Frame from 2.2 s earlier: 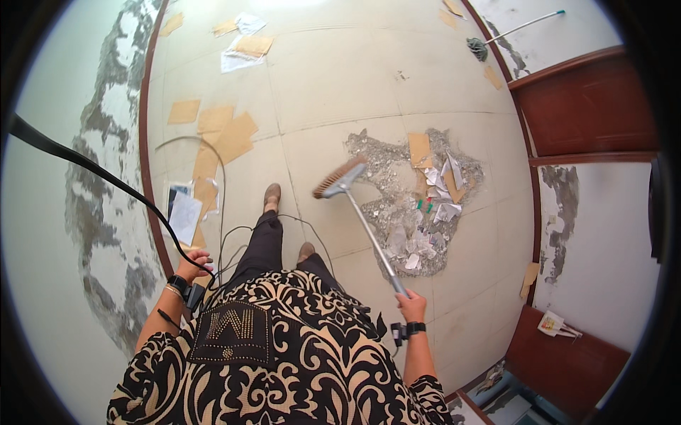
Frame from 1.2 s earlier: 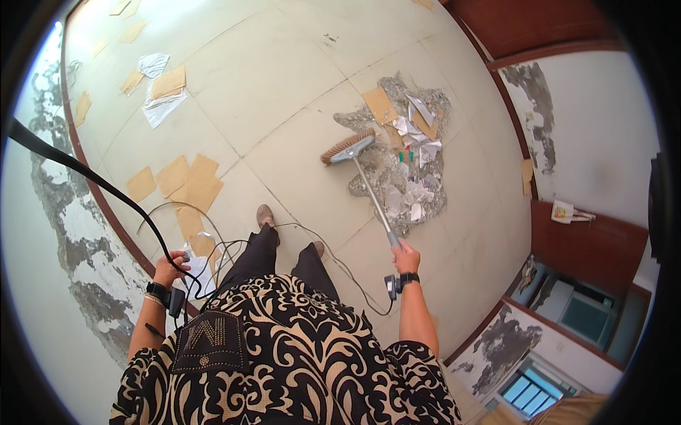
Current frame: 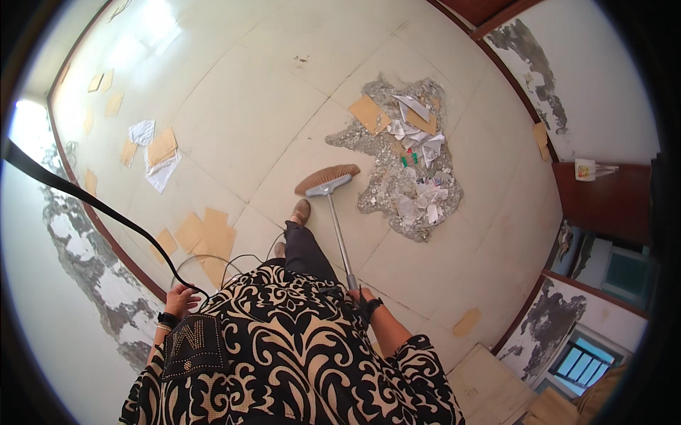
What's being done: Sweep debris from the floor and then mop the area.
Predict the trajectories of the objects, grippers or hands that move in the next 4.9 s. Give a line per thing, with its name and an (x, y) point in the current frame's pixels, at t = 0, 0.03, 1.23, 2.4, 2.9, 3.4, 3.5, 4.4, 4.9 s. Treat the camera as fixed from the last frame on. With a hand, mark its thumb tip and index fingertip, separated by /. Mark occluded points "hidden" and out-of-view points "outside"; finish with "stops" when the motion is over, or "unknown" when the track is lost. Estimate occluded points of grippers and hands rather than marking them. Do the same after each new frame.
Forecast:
grey broom with brown bristles: (333, 210) (333, 209) (323, 233) (379, 170) (347, 153) (336, 101) (352, 87) (290, 31) (379, 70)
pile of rubble and paper scraps: (404, 156) (404, 156) (404, 156) (425, 140) (417, 120) (401, 101) (401, 100) (409, 62) (414, 48)
left hand: (188, 289)/(190, 285) (188, 286)/(191, 282) (194, 111)/(196, 113) (180, 158)/(185, 157) (169, 148)/(173, 147) (141, 133)/(145, 133) (133, 135)/(136, 136) (176, 62)/(178, 63) (210, 28)/(212, 32)
right hand: (349, 291)/(351, 296) (347, 291)/(350, 295) (263, 299)/(259, 305) (347, 224)/(349, 231) (314, 225)/(318, 231) (312, 134)/(314, 136) (333, 118)/(334, 124) (315, 75)/(318, 80) (377, 111)/(379, 114)

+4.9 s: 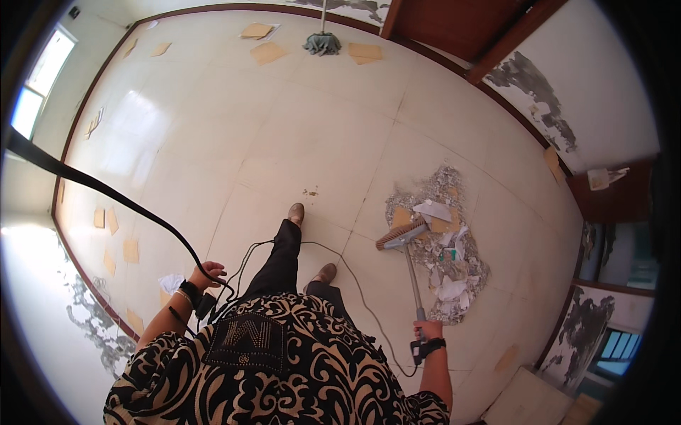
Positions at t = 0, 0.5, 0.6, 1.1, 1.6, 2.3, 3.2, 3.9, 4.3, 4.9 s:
grey broom with brown bristles: (410, 262) (358, 183) (357, 176) (415, 169) (443, 108) (480, 175) (486, 159) (387, 142) (435, 184) (470, 205)
pile of rubble and paper scraps: (445, 244) (443, 243) (443, 243) (443, 243) (443, 243) (457, 236) (487, 214) (493, 203) (501, 214) (520, 219)
left hand: (220, 270)/(222, 268) (220, 177)/(224, 176) (218, 163)/(221, 163) (232, 147)/(234, 148) (280, 93)/(280, 95) (383, 58)/(381, 61) (451, 54)/(448, 56) (465, 64)/(462, 67) (483, 73)/(482, 77) (508, 93)/(505, 95)
right hand: (414, 324)/(417, 326) (362, 263)/(363, 268) (363, 253)/(363, 258) (390, 240)/(390, 245) (441, 148)/(442, 150) (470, 208)/(468, 212) (455, 148)/(449, 149) (335, 88)/(330, 83) (393, 129)/(390, 126) (431, 149)/(427, 146)

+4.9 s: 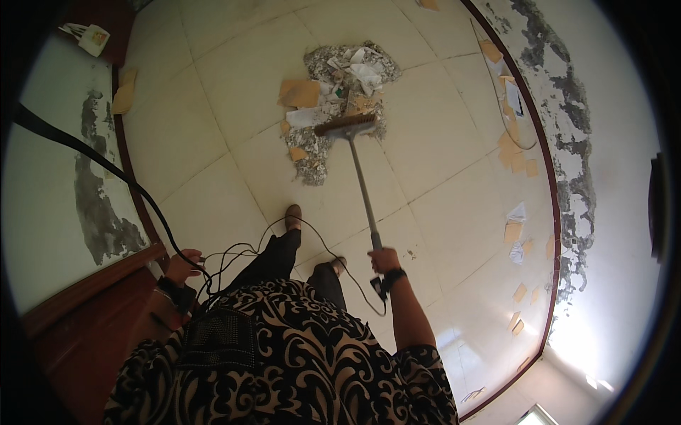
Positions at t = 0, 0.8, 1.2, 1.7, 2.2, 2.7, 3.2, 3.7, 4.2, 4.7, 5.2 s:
grey broom with brown bristles: (358, 165) (369, 151) (343, 209) (316, 228) (311, 161) (348, 237) (400, 194) (405, 135) (382, 173) (368, 105) (259, 38)
pile of rubble and paper scraps: (335, 101) (329, 100) (327, 115) (327, 115) (329, 90) (342, 93) (342, 93) (354, 79) (343, 58) (287, 62) (344, 94)
left hand: (195, 256)/(198, 253) (191, 232)/(193, 229) (190, 263)/(193, 260) (177, 255)/(181, 251) (150, 213)/(152, 211) (182, 179)/(185, 178) (207, 184)/(209, 184) (238, 180)/(239, 179) (213, 197)/(215, 196) (158, 163)/(162, 162) (143, 172)/(149, 173)
right hand: (369, 254)/(373, 260) (368, 234)/(368, 239) (342, 313)/(346, 316) (313, 312)/(315, 316) (298, 251)/(298, 255) (307, 314)/(308, 320) (373, 265)/(375, 266) (403, 243)/(404, 243) (385, 262)/(390, 265) (364, 190)/(366, 195) (286, 93)/(289, 96)

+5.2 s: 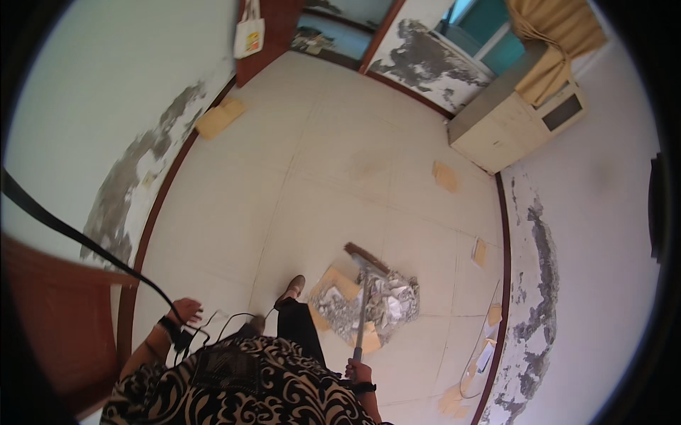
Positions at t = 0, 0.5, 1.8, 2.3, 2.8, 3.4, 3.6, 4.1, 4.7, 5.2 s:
grey broom with brown bristles: (365, 291) (368, 271) (330, 329) (194, 337) (122, 306) (103, 296) (103, 297) (108, 300) hidden hidden
left hand: (197, 307)/(199, 306) (242, 225)/(242, 221) (361, 174)/(360, 176) (325, 263)/(324, 264) (282, 355)/(282, 354) (219, 403)/(223, 400) (199, 409)/(202, 407) outside/(190, 423) outside outside
right hand: (350, 360)/(350, 364) (354, 321)/(355, 321) (268, 279)/(262, 276) (152, 275)/(150, 272) (85, 258)/(85, 257) (68, 259)/(68, 259) (68, 256)/(69, 256) (76, 266)/(77, 265) (108, 424)/outside unknown

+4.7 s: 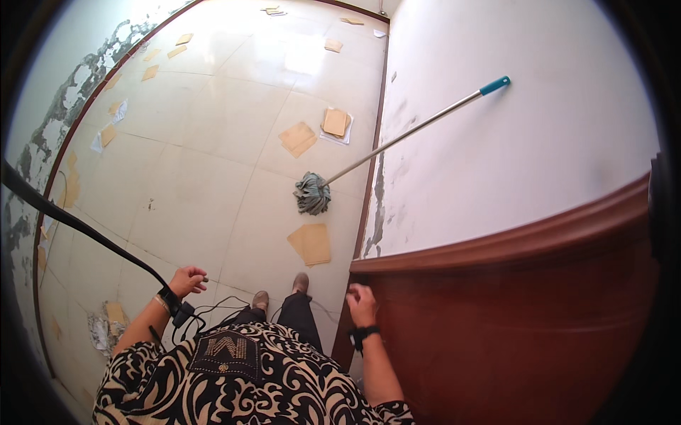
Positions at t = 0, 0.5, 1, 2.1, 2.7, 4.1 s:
string mop with teal grip: (394, 141) (394, 141) (378, 126) (289, 185) (299, 228) (234, 119)
left hand: (201, 278)/(204, 275) (209, 276)/(211, 274) (223, 268)/(225, 266) (328, 192)/(330, 198) (344, 254)/(350, 261) (250, 151)/(252, 154)
right hand: (352, 296)/(355, 289) (422, 137)/(435, 141) (400, 102)/(399, 104) (425, 238)/(421, 224) (418, 314)/(418, 301) (228, 129)/(217, 119)

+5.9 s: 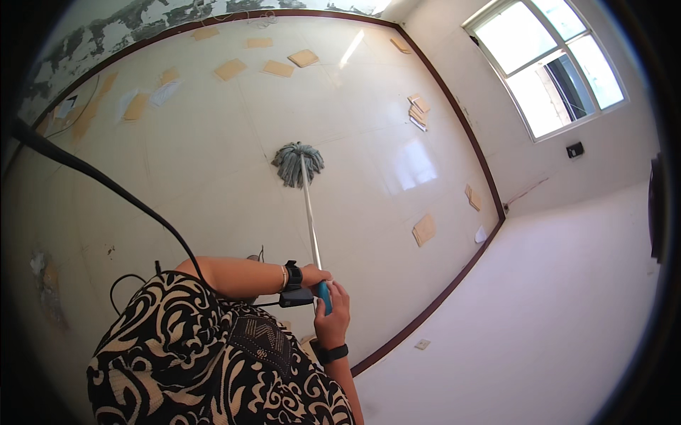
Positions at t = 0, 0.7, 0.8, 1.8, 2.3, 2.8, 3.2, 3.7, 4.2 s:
string mop with teal grip: (312, 228) (345, 158) (341, 149) (360, 181) (323, 142) (278, 118) (324, 118) (397, 135) (397, 127)
left hand: (334, 278)/(329, 283) (365, 189)/(365, 199) (362, 183)/(362, 192) (379, 213)/(379, 218) (336, 156)/(337, 161) (289, 131)/(293, 136) (350, 134)/(353, 141) (430, 159)/(435, 165) (413, 145)/(415, 148)
right hand: (327, 302)/(335, 287) (376, 206)/(377, 195) (371, 198)/(373, 186) (451, 227)/(446, 220) (407, 168)/(401, 154) (330, 142)/(326, 129) (401, 136)/(396, 127) (484, 160)/(479, 157) (472, 151)/(469, 148)

